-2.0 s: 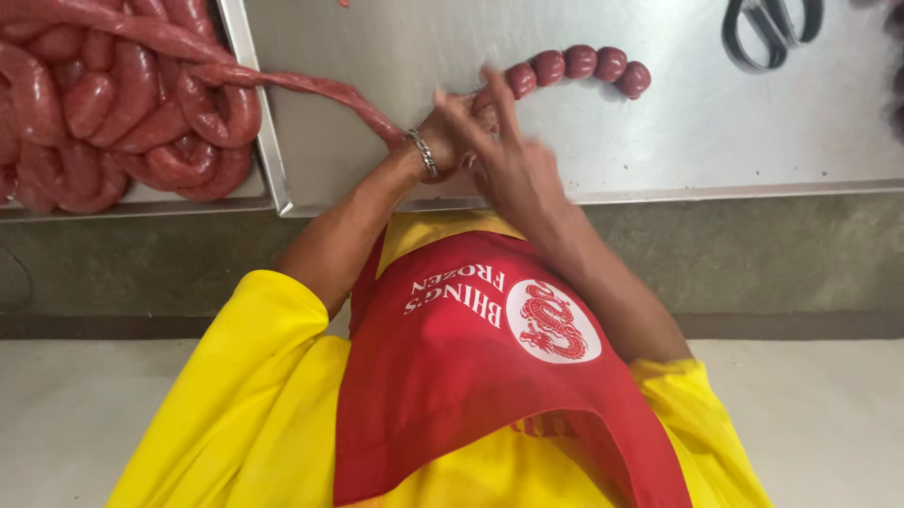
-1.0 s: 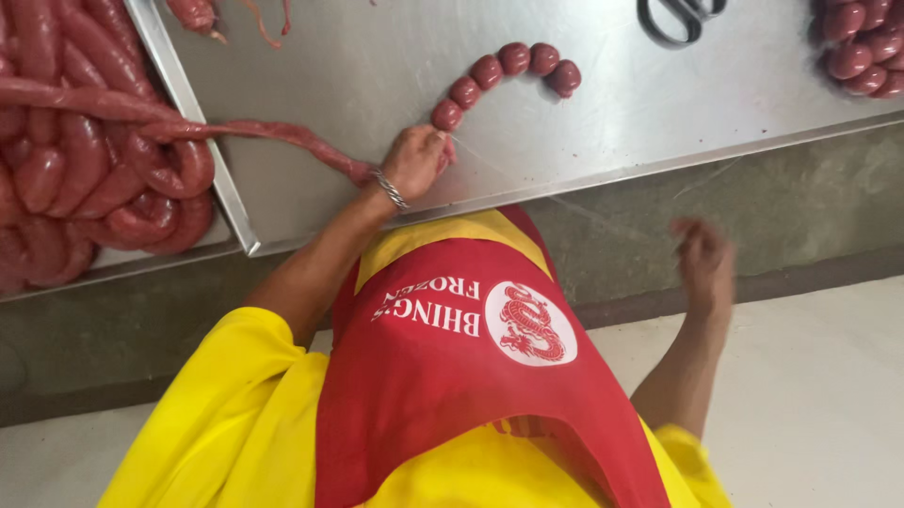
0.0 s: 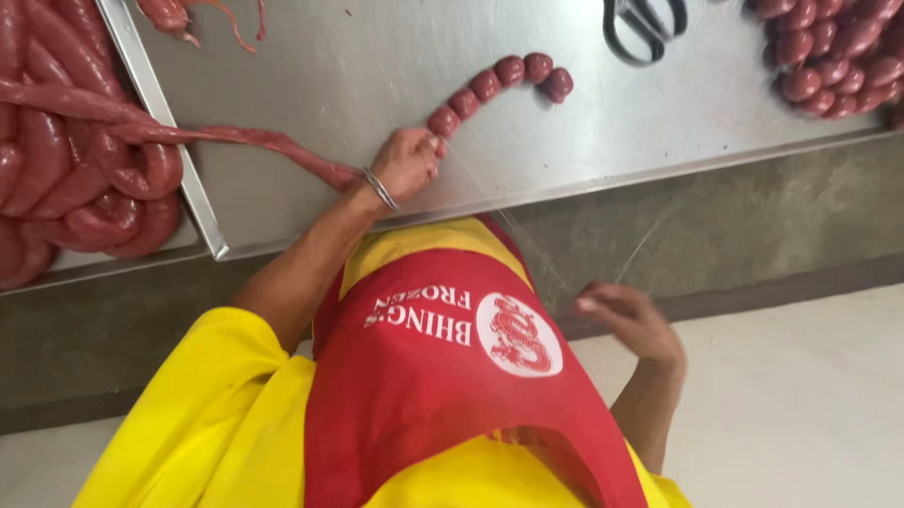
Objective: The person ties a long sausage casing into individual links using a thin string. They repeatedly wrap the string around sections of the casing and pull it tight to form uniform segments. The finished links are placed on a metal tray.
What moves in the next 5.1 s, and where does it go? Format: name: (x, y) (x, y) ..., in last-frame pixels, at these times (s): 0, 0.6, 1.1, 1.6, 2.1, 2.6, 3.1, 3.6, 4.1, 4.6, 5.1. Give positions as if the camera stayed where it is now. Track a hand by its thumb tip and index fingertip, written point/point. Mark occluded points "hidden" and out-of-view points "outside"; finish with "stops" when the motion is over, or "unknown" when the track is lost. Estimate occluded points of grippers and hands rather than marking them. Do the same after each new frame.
long red stuffed sausage casing: (304, 158) (333, 163) (339, 132) (354, 137) (354, 126) (357, 133) (354, 132) (360, 130) (344, 126) (358, 123) (363, 124)
chain of tied sausage links: (508, 71) (541, 70) (546, 66) (554, 63) (548, 39) (536, 37) (522, 28) (524, 29) (534, 39) (538, 37) (547, 38)
thin white string: (523, 240) (571, 224) (515, 159) (522, 153) (527, 146) (513, 136) (500, 123) (508, 128) hidden hidden hidden
left hand: (435, 137)/(440, 159) (463, 140)/(457, 134) (469, 112)/(466, 112) (478, 118)/(475, 113) (483, 100)/(479, 98) (477, 103)/(469, 95) (472, 99)/(462, 86) (474, 97)/(467, 91) (469, 100)/(462, 99) (474, 95)/(468, 92) (484, 87)/(480, 92)
right hand: (592, 301)/(589, 300) (892, 100)/outside outside outside unknown

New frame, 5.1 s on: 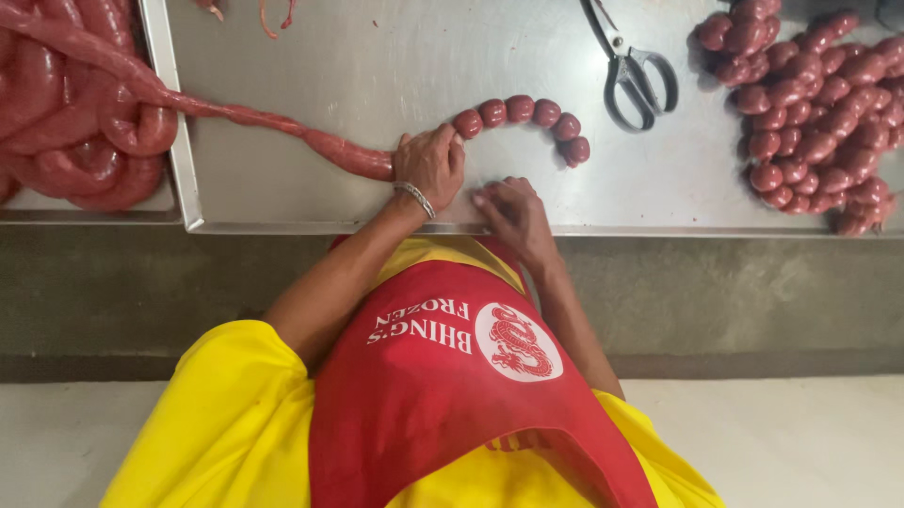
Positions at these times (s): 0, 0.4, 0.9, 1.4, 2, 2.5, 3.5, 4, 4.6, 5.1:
long red stuffed sausage casing: (332, 148) (353, 140) (356, 134) (362, 140) (369, 145) (357, 142) (356, 141) (342, 142) (294, 179) (318, 163)
chain of tied sausage links: (525, 110) (545, 121) (534, 116) (521, 107) (540, 110) (541, 119) (528, 97) (525, 99) (508, 105) (540, 91)
thin white string: hidden (612, 246) (614, 212) (536, 218) (576, 279) (555, 275) (512, 266) (559, 254) (648, 235) (561, 213)
left hand: (459, 140)/(455, 143) (476, 170)/(483, 181) (470, 160)/(486, 162) (475, 138)/(482, 150) (480, 154)/(484, 167) (476, 184)/(479, 195) (475, 136)/(480, 152) (453, 185)/(448, 140) (406, 214)/(385, 184) (469, 163)/(460, 166)
right hand: (486, 202)/(486, 195) (688, 265)/(688, 255) (513, 150)/(512, 111) (513, 230)/(507, 212) (590, 318)/(588, 323) (600, 179)/(618, 149) (559, 313)/(553, 306) (610, 295)/(601, 292) (564, 224)/(594, 196) (570, 98)/(591, 49)

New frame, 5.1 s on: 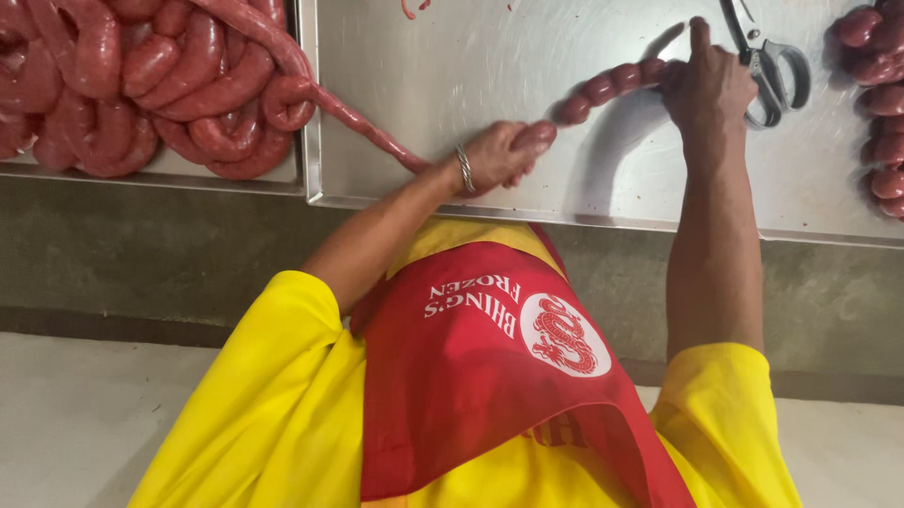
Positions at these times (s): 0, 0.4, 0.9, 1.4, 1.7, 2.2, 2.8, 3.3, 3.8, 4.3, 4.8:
long red stuffed sausage casing: (395, 150) (390, 147) (386, 139) (382, 139) (375, 134) (377, 130) (389, 132) (367, 140) (388, 129) (384, 130) (358, 134)
chain of tied sausage links: (627, 78) (632, 76) (613, 70) (587, 76) (587, 75) (608, 63) (588, 66) (584, 75) (601, 71) (577, 63) (582, 67)
thin white string: (640, 205) (559, 182) (578, 253) (674, 243) (639, 294) hidden hidden (757, 285) (750, 267) (743, 246) (701, 274)
left hand: (545, 152)/(533, 154) (527, 129)/(516, 154) (524, 133)/(523, 151) (523, 124)/(522, 149) (507, 115)/(508, 130) (498, 144)/(501, 125) (505, 121)/(492, 158) (486, 113)/(490, 134) (492, 141)/(483, 157) (484, 124)/(477, 151) (457, 100)/(481, 120)
right hand: (652, 86)/(681, 33) (554, 211)/(546, 190) (598, 277)/(597, 270) (685, 278)/(681, 281) (648, 304)/(640, 303) (698, 167)/(725, 133) (602, 241)/(586, 222) (623, 291)/(623, 295) (624, 107)/(655, 74) (786, 259)/(784, 238) (642, 292)/(637, 290)

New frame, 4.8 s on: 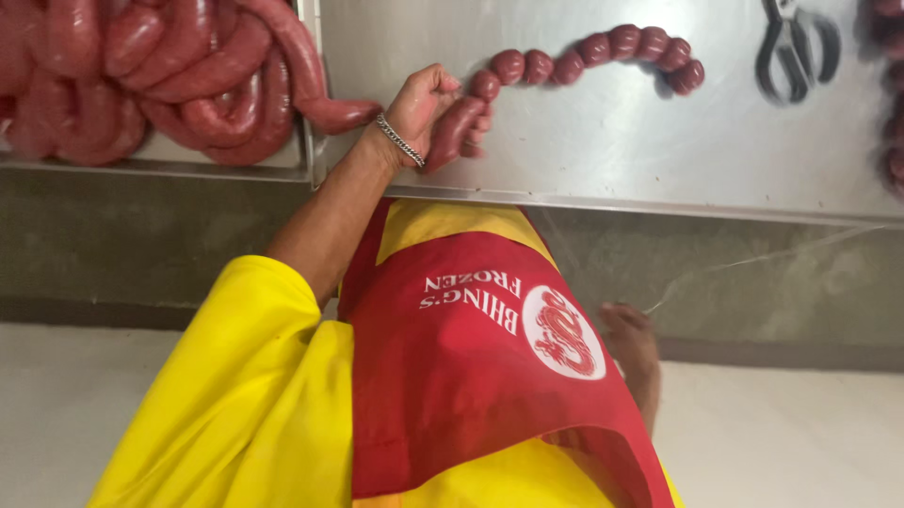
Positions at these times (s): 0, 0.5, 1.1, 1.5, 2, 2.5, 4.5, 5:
long red stuffed sausage casing: (346, 114) (358, 109) (346, 113) (323, 107) (341, 113) (376, 135) (355, 109) (357, 107)
chain of tied sausage links: (590, 51) (594, 41) (586, 57) (581, 48) (568, 45) (601, 80) (467, 28) outside
thin white string: (699, 274) (742, 176) (562, 234) (627, 240) (612, 228) (592, 212) hidden (435, 85)
left hand: (454, 81)/(479, 105) (474, 96)/(469, 119) (470, 97)/(468, 120) (460, 86)/(471, 92) (449, 84)/(444, 113) (521, 148)/(516, 151) (434, 95)/(445, 112) (429, 91)/(434, 117)
right hand: (637, 289)/(632, 287) (525, 77)/(537, 69) (644, 296)/(640, 284) (672, 274)/(668, 272) (470, 122)/(436, 82) (642, 222)/(648, 184) (662, 104)/(712, 35) (574, 163)/(560, 149)

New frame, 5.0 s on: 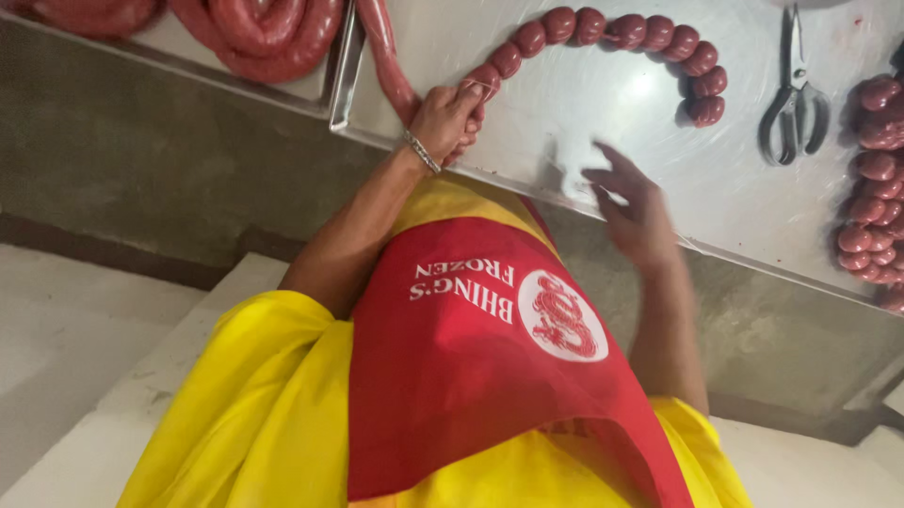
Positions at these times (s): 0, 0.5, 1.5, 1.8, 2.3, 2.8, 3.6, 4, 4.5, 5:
long red stuffed sausage casing: (398, 90) (383, 77) (342, 117) (346, 121) (359, 118) (385, 96) (373, 93) (373, 93) (386, 95) (395, 93)
chain of tied sausage links: (607, 30) (620, 29) (611, 47) (603, 52) (611, 51) (576, 39) (611, 43) (609, 57) (607, 51) (611, 59)
thin white string: (483, 87) (616, 273) (610, 258) (632, 271) hidden hidden (659, 270) (580, 260) (666, 260) (829, 261)
left hand: (476, 93)/(473, 120) (472, 88)/(466, 105) (437, 192)/(395, 151) (440, 157)/(409, 158) (484, 119)/(472, 104) (487, 100)/(489, 116) (468, 103)/(466, 123) (458, 83)/(456, 102) (470, 113)/(469, 128) (461, 107)/(449, 124)
right hand: (601, 197)/(591, 180) (666, 346)/(661, 339) (664, 286)/(661, 288) (688, 291)/(685, 287) (655, 151)/(715, 124) (571, 47)/(580, 37) (600, 300)/(595, 301) (626, 307)/(618, 307) (625, 63)/(647, 7) (722, 251)/(740, 209)

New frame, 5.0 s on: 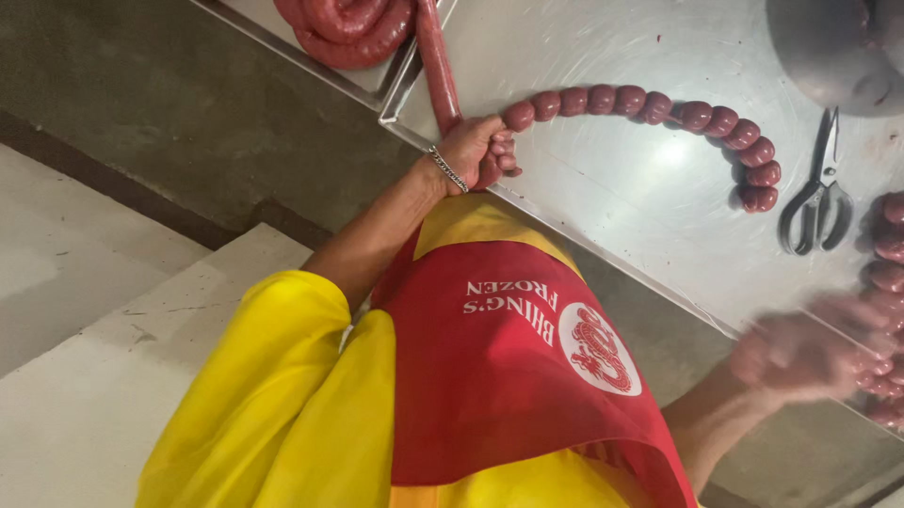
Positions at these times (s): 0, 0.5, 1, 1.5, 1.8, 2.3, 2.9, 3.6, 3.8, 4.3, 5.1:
long red stuffed sausage casing: (445, 102) (420, 105) (443, 105) (429, 112) (421, 98) (416, 76) (428, 55) (435, 62) (427, 71) (433, 66) (438, 97)
chain of tied sausage links: (654, 107) (647, 114) (660, 113) (636, 108) (641, 99) (642, 91) (648, 88) (647, 85) (645, 82) (654, 99) (646, 113)
thin white string: (833, 327) (647, 321) (742, 316) (743, 324) (744, 331) (592, 336) (553, 131) (511, 122) (509, 135) (498, 159) hidden
black-handled scissors: (819, 198) (819, 198) (819, 198) (819, 198) (819, 198) (819, 198) (815, 196) (678, 234) (598, 197) (567, 182) (840, 131)
left hand: (504, 126)/(490, 140) (501, 127)/(490, 141) (532, 161)/(524, 177) (531, 112)/(531, 146) (516, 127)/(520, 135) (503, 104)/(511, 111) (501, 103)/(514, 101) (512, 97)/(527, 104) (513, 104)/(527, 110) (502, 108)/(515, 120) (531, 151)/(528, 157)
right hand: (733, 303)/(755, 266) (612, 337)/(611, 345) (700, 168)/(747, 161) (566, 234)/(536, 186) (793, 368)/(807, 355) (626, 385)/(624, 398) (777, 205)/(813, 180) (656, 263)/(626, 240) (577, 226)/(563, 215) (544, 212)/(559, 216) (800, 128)/(832, 99)

